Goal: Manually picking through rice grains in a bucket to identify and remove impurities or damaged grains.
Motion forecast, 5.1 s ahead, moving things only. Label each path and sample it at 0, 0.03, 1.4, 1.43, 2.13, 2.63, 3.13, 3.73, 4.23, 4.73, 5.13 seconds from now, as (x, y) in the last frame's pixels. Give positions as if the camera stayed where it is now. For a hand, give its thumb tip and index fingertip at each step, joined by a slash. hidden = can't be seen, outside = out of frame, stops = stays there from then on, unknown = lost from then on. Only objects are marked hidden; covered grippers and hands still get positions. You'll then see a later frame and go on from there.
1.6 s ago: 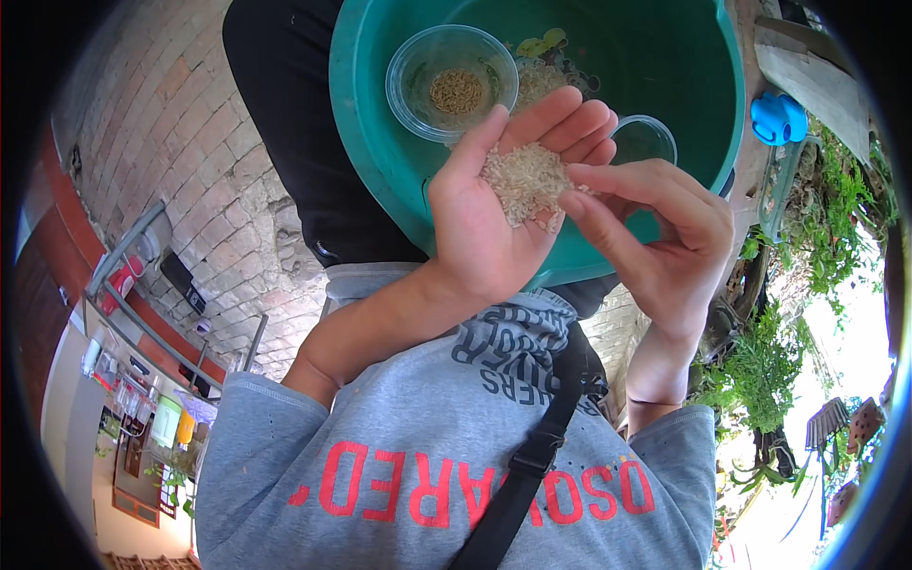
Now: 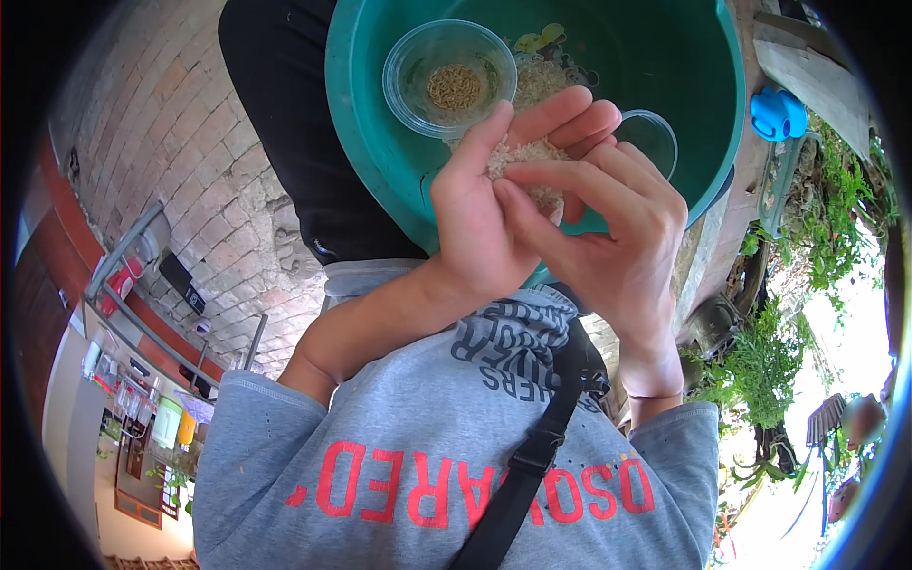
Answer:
handful of white rice: (524, 160) (524, 160) (527, 188) (526, 188) (529, 179) (536, 180) (535, 183) (531, 180) (533, 180) (533, 179) (524, 175)
left hand: (497, 107)/(580, 90) (495, 107)/(580, 90) (508, 117)/(590, 97) (507, 117)/(590, 97) (500, 110)/(585, 98) (497, 109)/(578, 91) (504, 114)/(583, 94) (500, 109)/(575, 87) (495, 109)/(575, 92) (495, 109)/(575, 96) (491, 109)/(561, 81)
right hand: (524, 200)/(534, 179) (525, 200)/(534, 180) (573, 177)/(582, 156) (573, 178)/(582, 158) (565, 208)/(584, 191) (621, 176)/(641, 172) (596, 192)/(610, 190) (623, 191)/(684, 194) (630, 195)/(699, 191) (613, 184)/(686, 179) (680, 182)/(725, 201)

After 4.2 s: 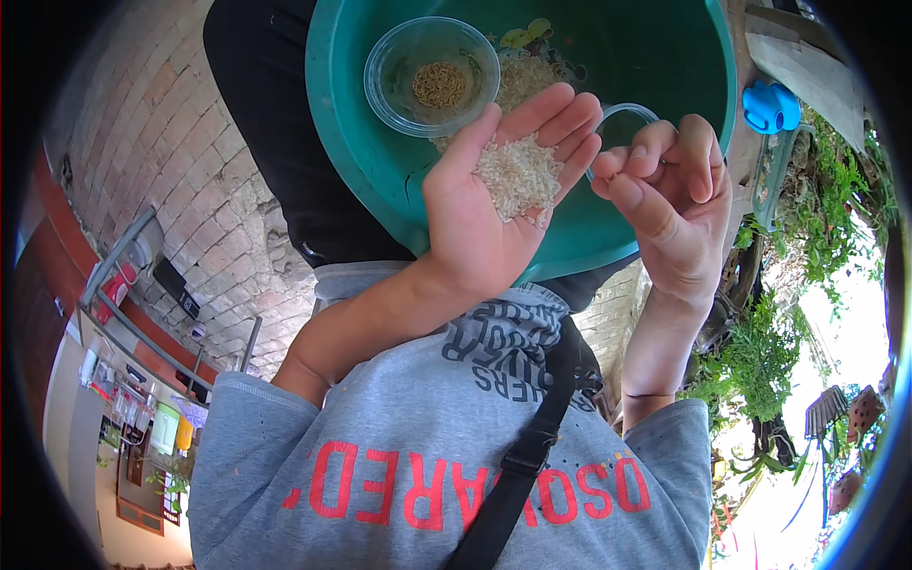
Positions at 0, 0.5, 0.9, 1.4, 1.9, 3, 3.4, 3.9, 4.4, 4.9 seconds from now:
right hand: (617, 190)/(689, 184) (599, 179)/(675, 172) (670, 175)/(717, 194) (579, 108)/(621, 110) (575, 222)/(602, 215) (537, 195)/(582, 202) (559, 203)/(615, 212) (530, 224)/(559, 226) (532, 221)/(558, 226) (554, 193)/(607, 209)

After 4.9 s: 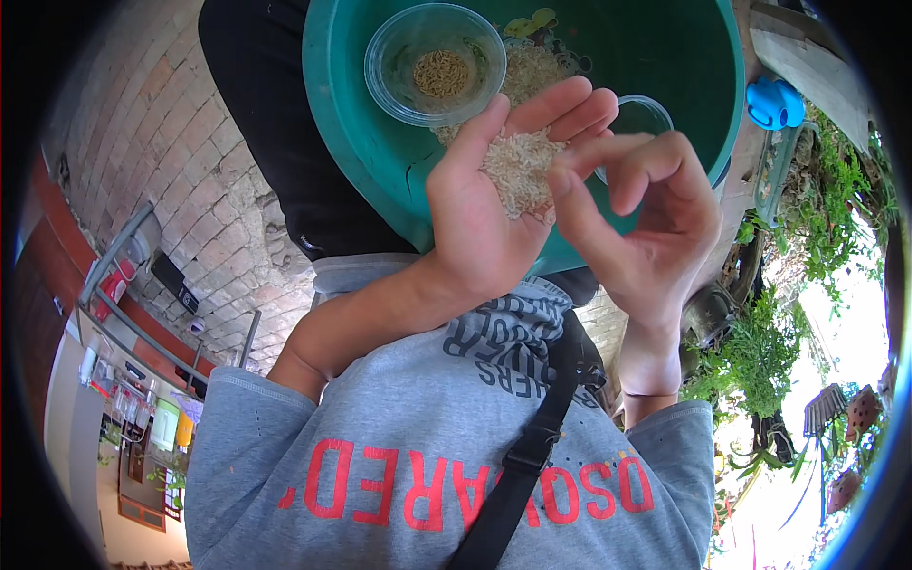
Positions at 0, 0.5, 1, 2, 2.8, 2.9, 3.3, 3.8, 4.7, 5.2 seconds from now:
handful of white rice: (520, 170) (515, 165) (508, 161) (506, 162) (512, 161) (520, 168) (515, 167) (510, 176) (542, 194) (534, 186)
left hand: (488, 97)/(580, 81) (489, 98)/(575, 78) (492, 100)/(580, 81) (496, 100)/(587, 86) (498, 102)/(590, 91) (499, 101)/(588, 87) (491, 101)/(579, 90) (459, 98)/(557, 72) (423, 178)/(538, 94) (493, 250)/(538, 66)
right hand: (561, 185)/(615, 203) (554, 181)/(607, 207) (542, 184)/(572, 195) (539, 188)/(571, 189) (542, 188)/(574, 191) (551, 197)/(592, 199) (548, 168)/(605, 182) (696, 160)/(675, 131) (578, 131)/(521, 93) (578, 130)/(513, 85)

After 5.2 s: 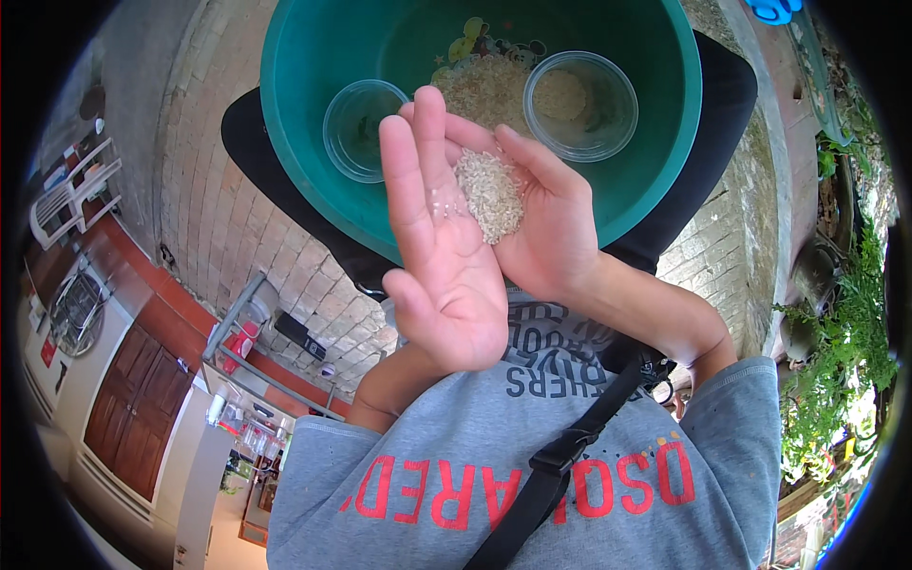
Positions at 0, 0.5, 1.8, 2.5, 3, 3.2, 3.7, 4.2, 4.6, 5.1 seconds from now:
clear plastic cup with brown grains: (363, 130) (363, 130) (363, 130) (363, 130) (363, 130) (363, 130) (380, 122) (401, 133) (568, 122) (572, 87)
clear plastic cup with white rice: (577, 105) (577, 105) (577, 105) hidden outside outside outside outside stops
handful of white rice: (489, 194) (540, 197) hidden hidden hidden hidden hidden hidden hidden hidden
left hand: (370, 271)/(376, 118) (458, 215)/(353, 124) (529, 216)/(529, 155) (533, 237)/(542, 175) (536, 252)/(542, 190) (485, 246)/(490, 190) (393, 156)/(339, 50) (447, 208)/outside (459, 264)/(205, 56) (444, 227)/(298, 63)
right hand: (510, 124)/(428, 118) (564, 133)/(485, 109) (585, 139)/(581, 18) unknown

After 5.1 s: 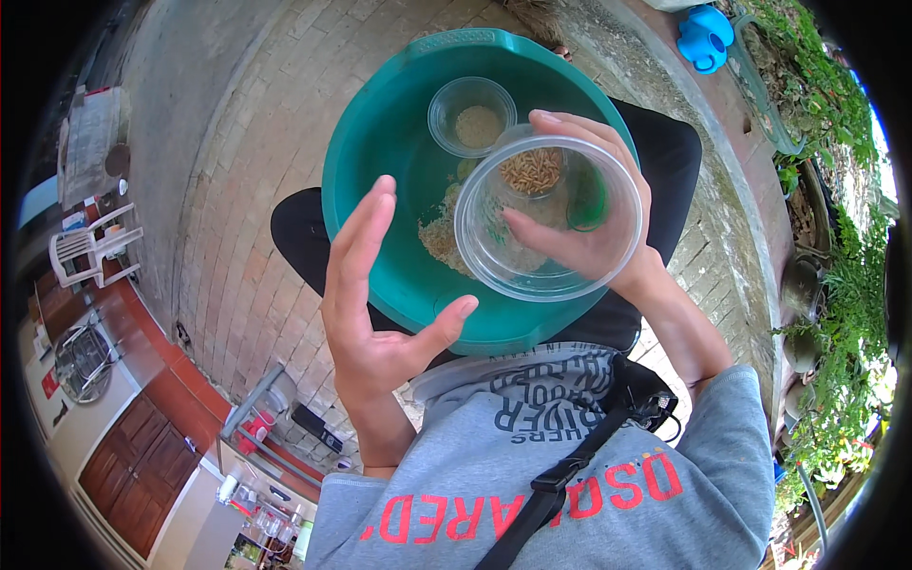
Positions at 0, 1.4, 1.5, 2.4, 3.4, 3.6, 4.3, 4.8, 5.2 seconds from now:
clear plastic cup with brown grains: (546, 204) (405, 192) stops
handful of mixed rice grains: hidden hidden hidden hidden hidden hidden (504, 242) (517, 219) (527, 223)
left hand: (472, 305)/(382, 194) (485, 246)/(482, 211) (480, 241)/(474, 209) (520, 236)/(501, 235) (506, 255)/(499, 268) (529, 265)/(525, 270) (503, 279)/(503, 263) (498, 247)/(492, 226) (507, 232)/(499, 209)
right hand: (517, 215)/(541, 125) (566, 225)/(558, 210) (560, 223)/(554, 211) (556, 202)/(552, 189) (468, 251)/(452, 277) (483, 258)/(459, 282) (494, 209)/(454, 233) (507, 178)/(463, 201) (505, 188)/(466, 210)

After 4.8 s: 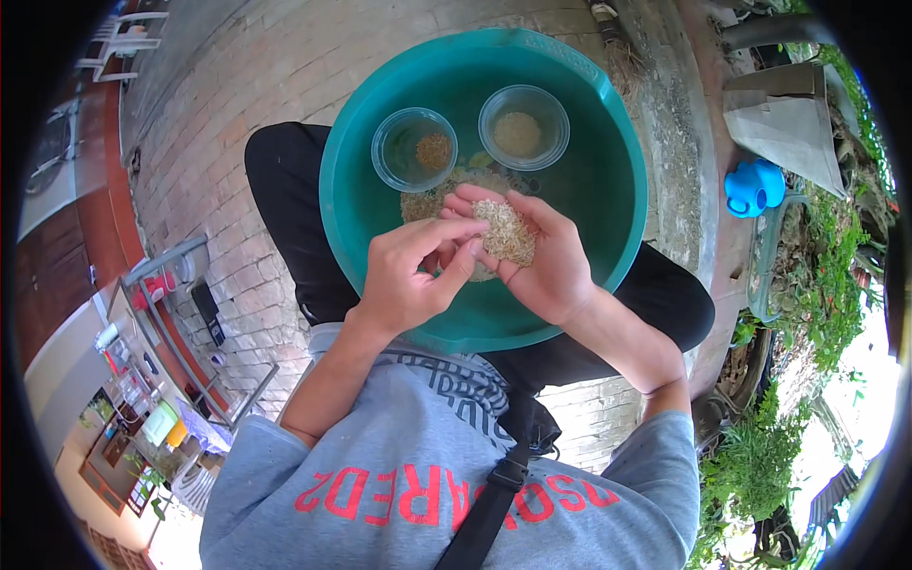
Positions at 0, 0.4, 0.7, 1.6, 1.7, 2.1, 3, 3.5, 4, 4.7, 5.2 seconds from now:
left hand: (473, 248)/(480, 227) (489, 240)/(494, 215) (482, 238)/(488, 220) (461, 248)/(469, 221) (466, 250)/(473, 221) (467, 247)/(473, 227) (368, 172)/(394, 153) (454, 244)/(467, 221) (452, 245)/(461, 228) (411, 186)/(407, 169) (462, 246)/(467, 226)

